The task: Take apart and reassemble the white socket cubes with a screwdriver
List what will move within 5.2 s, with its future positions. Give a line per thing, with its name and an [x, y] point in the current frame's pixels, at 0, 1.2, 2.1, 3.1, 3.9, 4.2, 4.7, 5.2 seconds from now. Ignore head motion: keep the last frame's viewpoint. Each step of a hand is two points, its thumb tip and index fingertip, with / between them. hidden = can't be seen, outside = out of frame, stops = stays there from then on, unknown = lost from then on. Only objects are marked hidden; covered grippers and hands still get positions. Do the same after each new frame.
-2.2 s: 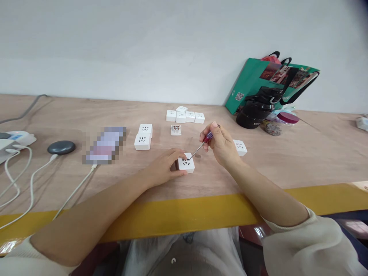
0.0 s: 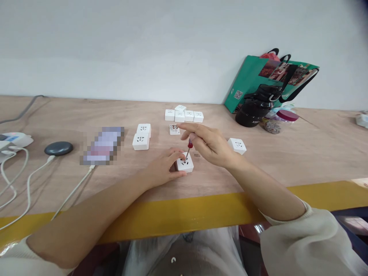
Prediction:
screwdriver with purple and red handle: [190, 146] [190, 145] [187, 146] [187, 146] [206, 132] [207, 138] [208, 146] [210, 153]
white socket cube: [185, 163] [185, 163] [185, 163] [185, 163] [184, 165] [162, 158] [150, 155] [138, 151]
socket base with metal contacts: [174, 130] [174, 130] [174, 130] [174, 130] [174, 130] [174, 130] [173, 129] [173, 148]
left hand: [185, 173]/[184, 161] [184, 174]/[185, 161] [184, 173]/[185, 160] [184, 173]/[184, 161] [181, 174]/[187, 162] [154, 162]/[161, 161] [129, 166]/[143, 161] [172, 160]/[172, 142]
right hand: [192, 136]/[175, 130] [186, 137]/[177, 128] [189, 135]/[176, 128] [188, 136]/[177, 131] [203, 121]/[196, 118] [190, 139]/[186, 133] [175, 134]/[175, 125] [177, 154]/[173, 143]

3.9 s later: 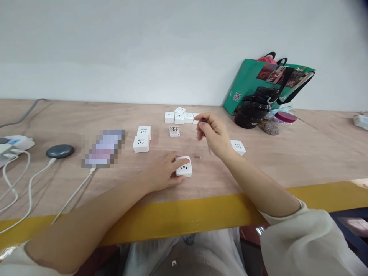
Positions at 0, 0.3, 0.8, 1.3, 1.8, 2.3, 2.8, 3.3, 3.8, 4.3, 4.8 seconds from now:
screwdriver with purple and red handle: [205, 134] [206, 140] [208, 148] [209, 155] [234, 133] [212, 144] [191, 154] [197, 158] [194, 160] [228, 132] [224, 137]
white socket cube: [184, 167] [162, 160] [151, 157] [139, 153] stops
white socket cube cover: [237, 147] [237, 147] [237, 147] [237, 147] [235, 148] [207, 149] [185, 161] [185, 160] [181, 160] stops
socket base with metal contacts: [175, 131] [175, 131] [173, 131] [173, 150] [179, 159] [183, 161] hidden hidden hidden hidden hidden
left hand: [182, 176]/[187, 164] [154, 164]/[161, 163] [129, 168]/[143, 162] [172, 162]/[173, 144] [177, 165]/[181, 153] [182, 168]/[181, 147] [186, 174]/[182, 145] [181, 171]/[182, 150] [180, 172]/[179, 153] stops
right hand: [202, 123]/[195, 121] [190, 140]/[186, 135] [175, 136]/[175, 127] [177, 156]/[173, 145] [226, 134]/[228, 135] [205, 152]/[200, 145] [177, 156]/[178, 152] [190, 170]/[177, 152] [186, 170]/[174, 152] [222, 134]/[219, 133] [218, 137]/[217, 139]

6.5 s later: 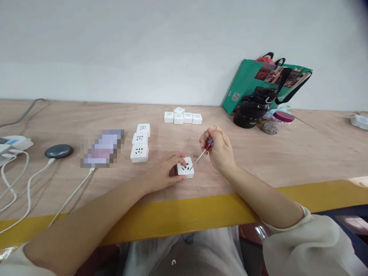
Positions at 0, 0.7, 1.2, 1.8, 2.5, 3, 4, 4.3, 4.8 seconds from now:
screwdriver with purple and red handle: [205, 150] [200, 154] [191, 152] [191, 152] [191, 152] [193, 151] [195, 150] [200, 149] [211, 143]
white socket cube cover: [185, 168] [186, 169] [186, 169] [186, 169] [186, 169] [185, 168] [185, 169] [185, 170] [153, 172]
left hand: [184, 178]/[184, 168] [185, 178]/[185, 169] [185, 178]/[186, 168] [186, 178]/[186, 169] [185, 178]/[186, 169] [185, 179]/[186, 169] [184, 178]/[186, 168] [183, 180]/[188, 165] [141, 174]/[152, 174]
right hand: [210, 128]/[208, 138] [203, 137]/[200, 142] [197, 144]/[185, 136] [195, 147]/[183, 136] [192, 150]/[184, 138] [193, 150]/[187, 138] [194, 151]/[190, 133] [197, 144]/[195, 135] [211, 129]/[209, 125]

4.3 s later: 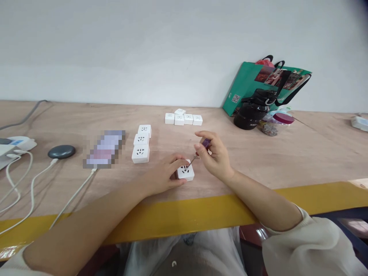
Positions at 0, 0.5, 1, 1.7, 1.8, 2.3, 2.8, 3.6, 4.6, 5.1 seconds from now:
screwdriver with purple and red handle: [200, 150] [211, 144] [212, 152] [213, 163] [213, 163] [209, 150] [202, 155] [199, 154] [195, 153] [197, 152]
white socket cube cover: [185, 171] [154, 173] [146, 168] [149, 171] [152, 171] [177, 166] [188, 171] stops
left hand: [184, 181]/[189, 166] [142, 175]/[153, 175] [184, 190]/[185, 181] [147, 176]/[154, 165] [152, 177]/[159, 167] [183, 175]/[181, 155] [191, 181]/[191, 160] [192, 182]/[194, 164] [191, 182]/[195, 168] [191, 181]/[196, 168]
right hand: [197, 145]/[195, 136] [212, 130]/[209, 127] [189, 160]/[184, 160] [183, 164]/[181, 166] [183, 165]/[181, 166] [203, 143]/[199, 146] [208, 136]/[206, 145] [195, 151]/[195, 129] [199, 151]/[196, 137] [193, 152]/[192, 135]

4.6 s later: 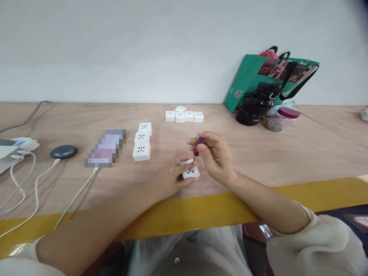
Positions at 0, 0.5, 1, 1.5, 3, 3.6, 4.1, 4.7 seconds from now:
right hand: [200, 148]/[197, 134] [194, 149]/[193, 133] [193, 149]/[197, 134] [193, 149]/[194, 129] [198, 149]/[193, 131] [198, 148]/[196, 128] [200, 149]/[195, 127] [195, 149]/[194, 129]

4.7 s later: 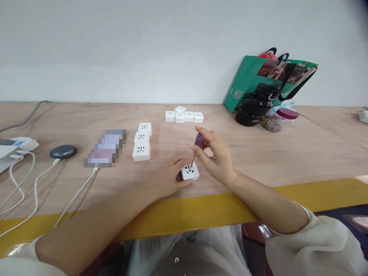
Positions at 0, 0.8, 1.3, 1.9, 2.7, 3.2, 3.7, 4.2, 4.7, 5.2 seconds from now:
screwdriver with purple and red handle: [197, 147] [199, 147] [199, 148] [197, 149] [206, 147] [210, 134] [233, 131] [211, 140] [213, 142] [215, 146]
white socket cube: [141, 152] [141, 152] [141, 152] [141, 152] [141, 152] [141, 152] [141, 152] [141, 152] [143, 153] [187, 167]
white socket cube cover: [190, 171] [190, 169] [188, 168] [189, 168] [185, 160] [200, 140] [221, 134] [204, 141] [207, 141] [209, 140]
socket base with metal contacts: hidden hidden hidden hidden [187, 172] [187, 172] [185, 164] [177, 137] [175, 133] [175, 133]
left hand: [192, 181]/[192, 161] [193, 179]/[193, 160] [191, 176]/[191, 160] [192, 177]/[192, 162] [188, 165]/[188, 153] [184, 157]/[182, 145] [187, 171]/[188, 159] [177, 140]/[178, 133] [158, 144]/[151, 137] [184, 175]/[187, 159]
right hand: [195, 150]/[194, 129] [199, 149]/[199, 124] [199, 149]/[202, 129] [197, 152]/[196, 134] [192, 159]/[188, 145] [203, 139]/[204, 139] [222, 126]/[228, 131] [205, 145]/[202, 140] [211, 148]/[207, 144] [227, 125]/[218, 138]

